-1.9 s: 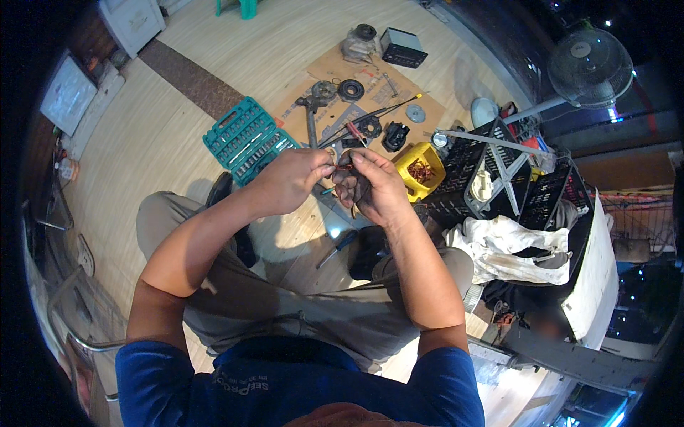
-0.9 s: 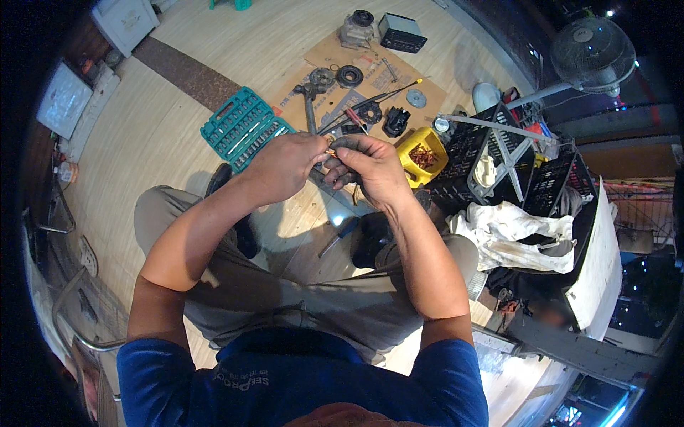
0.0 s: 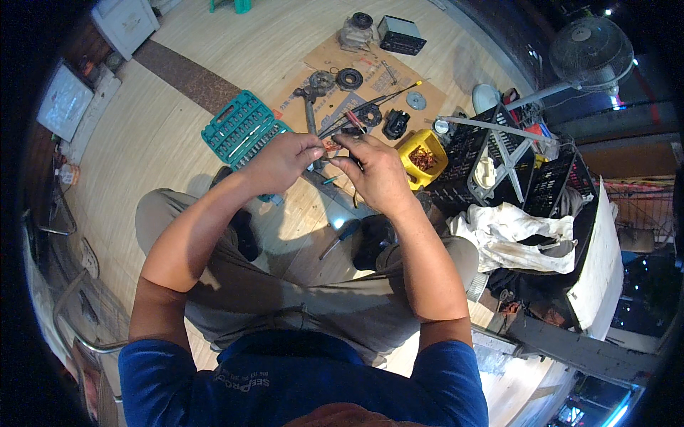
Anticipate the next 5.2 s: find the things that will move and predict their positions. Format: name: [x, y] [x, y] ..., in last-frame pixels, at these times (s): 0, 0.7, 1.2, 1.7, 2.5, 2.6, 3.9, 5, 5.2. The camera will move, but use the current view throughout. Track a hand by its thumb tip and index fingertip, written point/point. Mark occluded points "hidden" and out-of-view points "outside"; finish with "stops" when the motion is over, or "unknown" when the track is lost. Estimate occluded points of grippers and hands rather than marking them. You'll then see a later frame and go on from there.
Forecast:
twisted copper wire piece: [330, 148] [326, 163] [321, 168] [324, 153] [341, 164] [342, 162] [327, 145] [328, 145] [324, 149]
left hand: [319, 152]/[319, 153] [315, 163]/[312, 163] [312, 165]/[311, 167] [305, 154]/[305, 149] [330, 168]/[332, 165] [331, 167]/[333, 162] [317, 147]/[318, 144] [322, 152]/[327, 144] [316, 156]/[319, 161]
right hand: [336, 163]/[338, 140] [338, 169]/[344, 168] [327, 175]/[333, 175] [340, 164]/[343, 162] [343, 169]/[345, 160] [343, 169]/[345, 159] [337, 155]/[337, 153] [335, 144]/[337, 147] [335, 143]/[334, 144]

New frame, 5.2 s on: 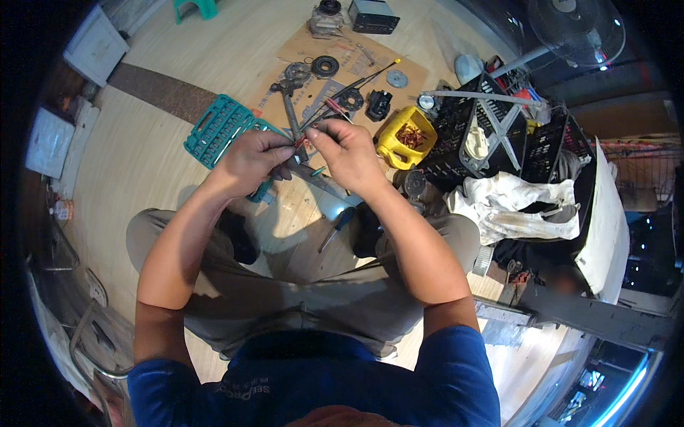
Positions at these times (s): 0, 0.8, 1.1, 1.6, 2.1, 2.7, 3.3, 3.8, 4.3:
twisted copper wire piece: [300, 141] [311, 142] [308, 135] [311, 129] [315, 126] [317, 124] [313, 127] [302, 149] [296, 140]
left hand: [293, 150]/[297, 154] [306, 149]/[312, 158] [302, 144]/[300, 139] [303, 149]/[302, 150] [304, 150]/[311, 153] [304, 138]/[304, 141] [302, 141]/[295, 137] [301, 135]/[315, 137] [293, 128]/[296, 129]
right hand: [310, 134]/[310, 134] [314, 129]/[312, 134] [313, 127]/[316, 132] [314, 126]/[318, 134] [314, 127]/[312, 137] [316, 120]/[310, 134] [314, 123]/[311, 133] [299, 152]/[293, 155] [296, 156]/[300, 154]

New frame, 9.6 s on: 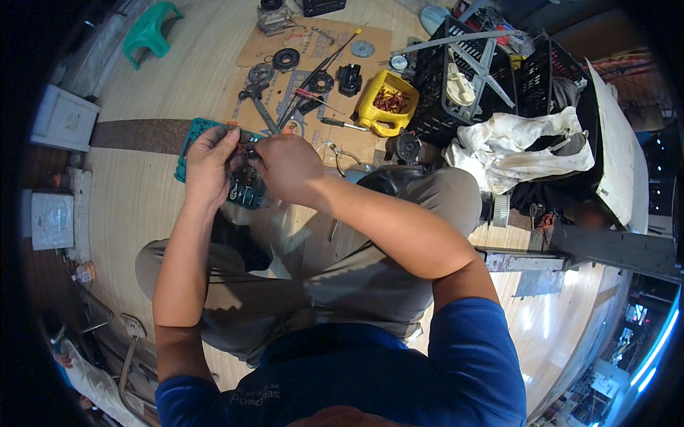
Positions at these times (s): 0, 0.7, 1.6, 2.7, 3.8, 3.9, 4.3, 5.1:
right hand: [257, 166]/[264, 161] [265, 172]/[266, 163] [270, 160]/[276, 155] [257, 151]/[257, 150] [254, 166]/[258, 165] [254, 171]/[255, 176] [244, 171]/[246, 184] [252, 168]/[255, 178]

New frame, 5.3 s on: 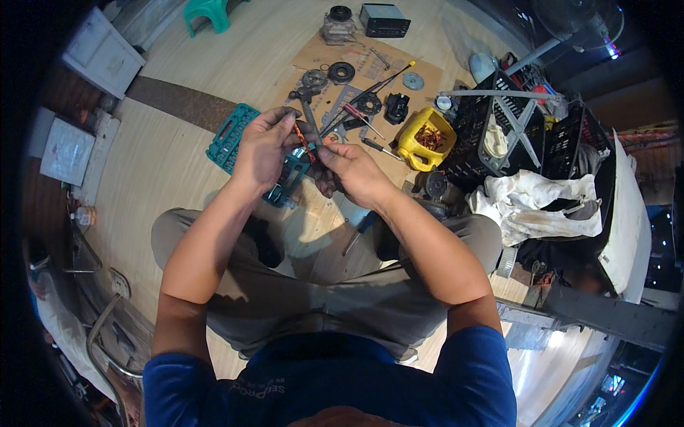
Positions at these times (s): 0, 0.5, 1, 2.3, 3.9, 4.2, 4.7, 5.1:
round motor rotor with copper windings: [285, 169] [285, 169] [285, 169] [285, 169] [285, 169] [285, 169] [294, 166] [346, 96]
left hand: [291, 114]/[301, 115] [295, 118]/[305, 120] [296, 117]/[303, 118] [210, 71]/[227, 63] [259, 156]/[255, 158] [261, 164]/[262, 169] [279, 166]/[278, 166] [293, 106]/[293, 94]
right hand: [316, 151]/[311, 163] [310, 165]/[313, 172] [317, 162]/[319, 169] [430, 178]/[429, 185] [324, 270]/[324, 266] [329, 268]/[330, 266] [337, 263]/[339, 259] [339, 200]/[340, 191]

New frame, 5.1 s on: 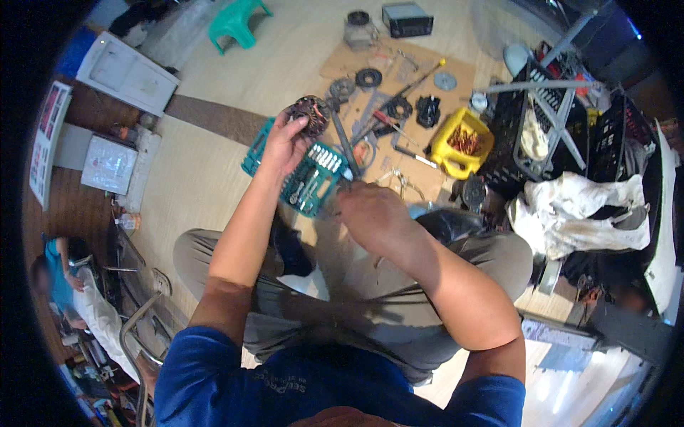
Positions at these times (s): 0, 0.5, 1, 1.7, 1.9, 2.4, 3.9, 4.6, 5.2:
round motor rotor with copper windings: [310, 115] [248, 181] [239, 183] [233, 187] [233, 187] [240, 185] [224, 181] [227, 179] [221, 182]
left hand: [303, 121]/[304, 109] [312, 152]/[302, 120] [286, 135]/[309, 129] [284, 139]/[304, 129] [289, 146]/[304, 129] [292, 147]/[307, 129] [292, 148]/[313, 129] stops
right hand: [347, 216]/[350, 207] [337, 154]/[335, 144] [346, 150]/[337, 145] [342, 150]/[333, 147] [344, 151]/[333, 148] [345, 152]/[333, 149] [338, 154]/[330, 149] [349, 147]/[334, 150] [357, 143]/[332, 148]

